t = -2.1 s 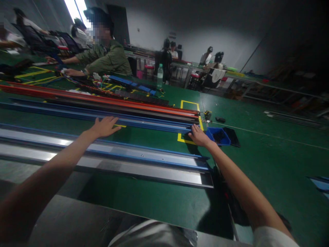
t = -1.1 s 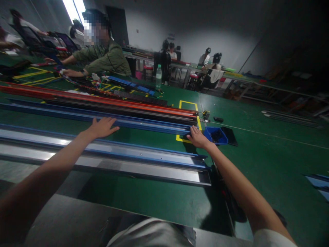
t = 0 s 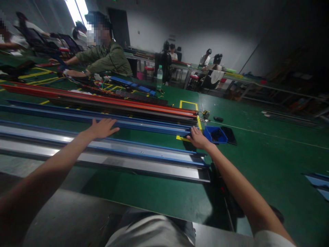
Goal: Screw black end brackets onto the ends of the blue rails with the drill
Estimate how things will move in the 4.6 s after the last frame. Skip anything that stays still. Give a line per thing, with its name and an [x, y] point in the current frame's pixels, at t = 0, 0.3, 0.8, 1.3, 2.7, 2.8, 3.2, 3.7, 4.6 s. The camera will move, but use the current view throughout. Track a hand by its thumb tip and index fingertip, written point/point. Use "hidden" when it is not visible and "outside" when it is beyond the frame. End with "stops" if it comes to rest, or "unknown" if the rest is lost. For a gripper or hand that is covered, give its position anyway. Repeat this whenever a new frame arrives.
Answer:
plain blue rail: [100, 119] [100, 120] [101, 121] [101, 121] [102, 123] [101, 123] [98, 125] [99, 125] [100, 127]
left hand: [118, 128]/[116, 121] [118, 128]/[116, 121] [117, 128]/[116, 122] [117, 128]/[115, 122] [117, 128]/[114, 125] [115, 129]/[114, 126] [113, 129]/[113, 126] stops

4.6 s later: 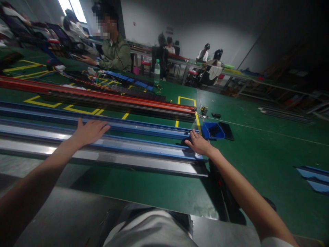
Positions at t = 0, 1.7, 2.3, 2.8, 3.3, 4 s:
plain blue rail: [96, 123] [100, 126] [102, 127] [102, 128] [102, 130] [105, 130]
left hand: [108, 127]/[108, 123] [107, 130]/[105, 126] [106, 134]/[103, 127] unknown
right hand: [184, 140]/[190, 131] [184, 148]/[190, 136] [187, 149]/[191, 138] [189, 149]/[189, 139] [190, 149]/[189, 140] [192, 150]/[188, 142]

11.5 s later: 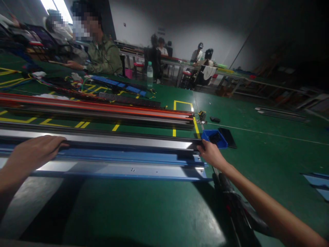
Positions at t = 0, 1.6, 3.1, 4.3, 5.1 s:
black rail with silver strip: [97, 140] [100, 134] [104, 130] [106, 126] [96, 126]
left hand: [59, 144]/[62, 142] [76, 134]/[77, 131] [85, 130]/[88, 129] unknown
right hand: [199, 146]/[199, 147] [194, 137]/[194, 139] unknown

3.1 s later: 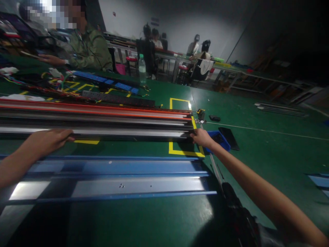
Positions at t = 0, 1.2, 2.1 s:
plain blue rail: [90, 166] [90, 166] [76, 162]
black rail with silver strip: [93, 134] [90, 132] [78, 133]

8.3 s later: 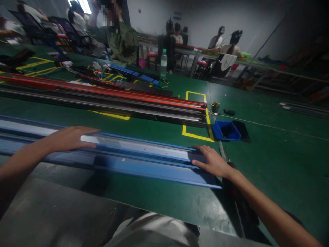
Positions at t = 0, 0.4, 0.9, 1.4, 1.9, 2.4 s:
blue rail with silver strip: [107, 143] [108, 141] [108, 138] [109, 134] [111, 131] [112, 128]
left hand: [96, 144]/[97, 130] [97, 144]/[99, 129] [98, 141]/[101, 127] [100, 137]/[103, 124] [103, 133]/[105, 121] [106, 129]/[107, 119]
right hand: [191, 162]/[192, 148] [192, 158]/[193, 146] [191, 156]/[193, 142] [190, 152]/[192, 139] [189, 148]/[192, 136] [189, 144]/[192, 133]

